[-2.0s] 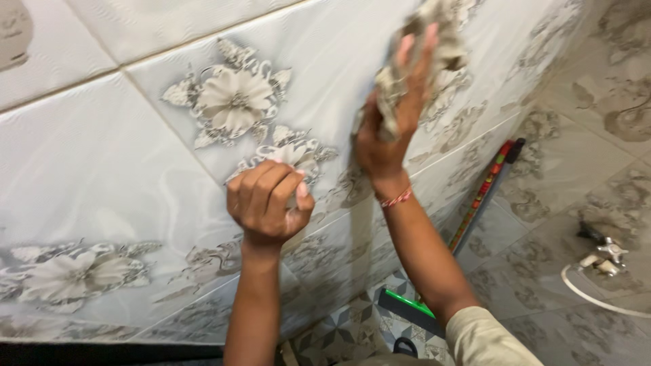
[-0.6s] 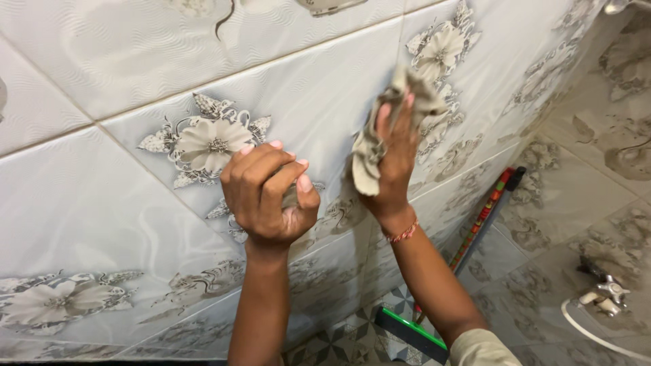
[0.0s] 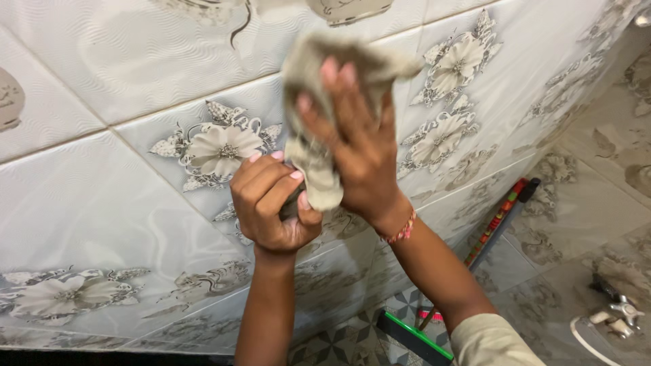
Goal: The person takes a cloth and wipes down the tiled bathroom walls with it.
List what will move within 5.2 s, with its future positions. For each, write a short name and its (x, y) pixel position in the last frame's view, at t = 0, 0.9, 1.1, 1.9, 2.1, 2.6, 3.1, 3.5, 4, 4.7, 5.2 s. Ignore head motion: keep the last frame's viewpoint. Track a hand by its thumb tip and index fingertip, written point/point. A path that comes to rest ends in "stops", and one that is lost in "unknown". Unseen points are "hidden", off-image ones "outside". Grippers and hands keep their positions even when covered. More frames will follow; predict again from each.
beige cleaning cloth: (331, 105) (343, 86) (371, 116) (344, 23) (382, 62) outside (363, 52) outside (252, 22) outside (343, 51)
left hand: (307, 186)/(298, 175) (306, 171)/(301, 163) (305, 167)/(299, 160) (311, 136)/(297, 126) (330, 126)/(319, 114) (330, 129)/(321, 120) (316, 138)/(305, 129) (319, 139)/(308, 128) (296, 169)/(278, 165) (230, 210)/(221, 207) (190, 236)/(188, 235)
right hand: (309, 140)/(317, 94) (309, 124)/(316, 73) (335, 143)/(352, 97) (308, 73)/(316, 3) (339, 101)/(361, 39) outside (314, 96)/(326, 26) outside (248, 88)/(208, 30) (187, 23)/outside (299, 94)/(313, 36)

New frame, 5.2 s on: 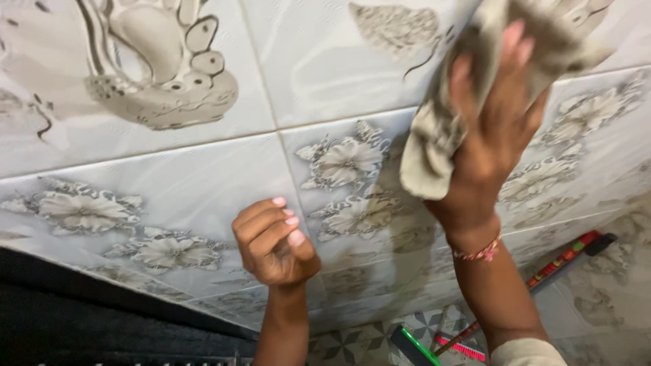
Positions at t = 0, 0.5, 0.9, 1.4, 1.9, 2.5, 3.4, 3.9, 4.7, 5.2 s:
beige cleaning cloth: (478, 81) (368, 155) (513, 105) (480, 147) (632, 56) (558, 125) (554, 128) (599, 47) outside (558, 140)
left hand: (295, 226)/(291, 223) (314, 231)/(310, 226) (390, 220)/(389, 215) (457, 209)/(458, 204) (470, 206)/(473, 205) (498, 204)/(496, 202) (486, 204)/(484, 204) (488, 199)/(486, 199) (483, 200)/(478, 202) (479, 195)/(472, 194)
right hand: (416, 111)/(453, 62) (347, 176)/(345, 144) (453, 121)/(484, 87) (439, 163)/(455, 130) (557, 77)/(624, 22) (499, 135)/(550, 101) (496, 132)/(537, 98) (519, 77)/(596, 19) (640, 83)/outside (502, 152)/(544, 123)

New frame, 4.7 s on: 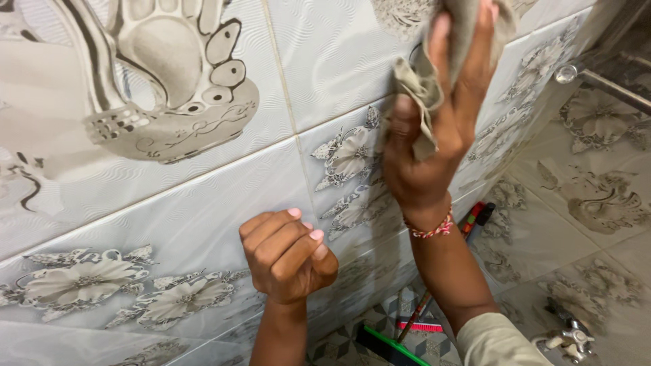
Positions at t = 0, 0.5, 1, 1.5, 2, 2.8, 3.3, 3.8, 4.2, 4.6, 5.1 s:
beige cleaning cloth: (446, 66) (390, 147) (474, 52) (425, 152) (495, 30) (519, 58) (431, 165) (545, 43) (457, 158) (502, 110) (481, 156)
left hand: (318, 233)/(314, 236) (311, 230)/(305, 231) (310, 229)/(307, 232) (373, 238)/(373, 237) (385, 231)/(386, 229) (380, 226)/(383, 226) (379, 224)/(382, 227) (385, 222)/(388, 225) (383, 220)/(385, 223) (389, 221)/(389, 223) (389, 224)/(387, 226)
right hand: (406, 96)/(424, 36) (352, 167)/(370, 136) (449, 85)/(462, 18) (389, 165)/(417, 124) (479, 70)/outside (482, 75)/(533, 18) (400, 170)/(422, 140) (494, 70)/(536, 14) (426, 159)/(456, 133) (462, 124)/(499, 90) (460, 151)/(491, 126)

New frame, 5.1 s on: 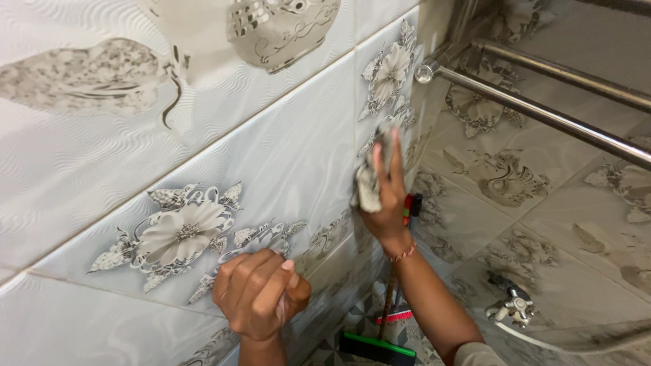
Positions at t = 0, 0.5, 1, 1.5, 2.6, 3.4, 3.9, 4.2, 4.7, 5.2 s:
beige cleaning cloth: (374, 170) (338, 202) (390, 142) (385, 181) (376, 190) (380, 205) (407, 178) (384, 203) (413, 172) (402, 198)
left hand: (289, 260)/(286, 264) (290, 253)/(287, 255) (358, 230)/(357, 227) (359, 229)/(363, 225) (349, 252)/(350, 251) (354, 248)/(357, 248) stops
right hand: (357, 168)/(373, 142) (317, 210)/(327, 183) (379, 149)/(390, 115) (373, 186)/(389, 160) (362, 196)/(368, 175) (366, 210)/(382, 184) (398, 180)/(416, 158) (371, 210)/(387, 184) (399, 181)/(412, 156) (394, 196)/(411, 177)

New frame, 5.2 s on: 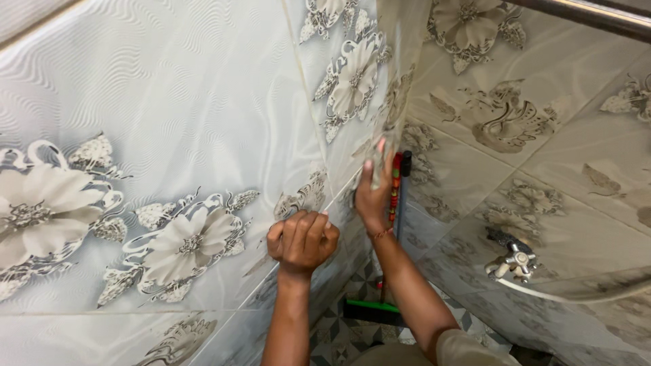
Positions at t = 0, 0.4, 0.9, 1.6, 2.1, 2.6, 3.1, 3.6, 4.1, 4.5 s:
beige cleaning cloth: (378, 163) (371, 170) (394, 152) (399, 148) (377, 176) (366, 185) (388, 164) (385, 182) (368, 207) (383, 190)
right hand: (369, 161)/(387, 139) (359, 175)/(375, 150) (386, 147)/(398, 128) (393, 142)/(398, 126) (369, 173)/(384, 154) (360, 185)/(373, 164) (379, 162)/(390, 145) (378, 179)/(389, 165) (361, 203)/(373, 186) (376, 190)/(380, 181)

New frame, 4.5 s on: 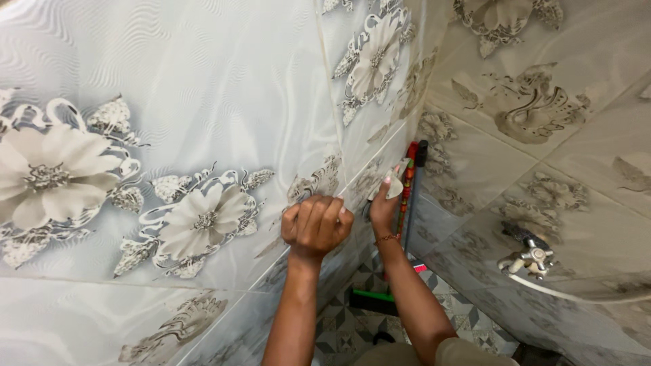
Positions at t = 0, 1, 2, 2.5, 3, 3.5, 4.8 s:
beige cleaning cloth: (395, 181) (351, 191) (319, 197) (278, 214) (259, 187) (258, 199) (256, 211)
left hand: (336, 202)/(337, 201) (329, 207)/(329, 204) (236, 269)/(236, 267) (233, 270)/(232, 269) (233, 273)/(232, 271) (229, 281)/(228, 276) (234, 299)/(227, 280)
right hand: (387, 181)/(392, 172) (333, 203)/(347, 172) (297, 203)/(325, 166) (263, 227)/(275, 187) (239, 213)/(250, 164) (232, 224)/(245, 173) (228, 232)/(236, 185)

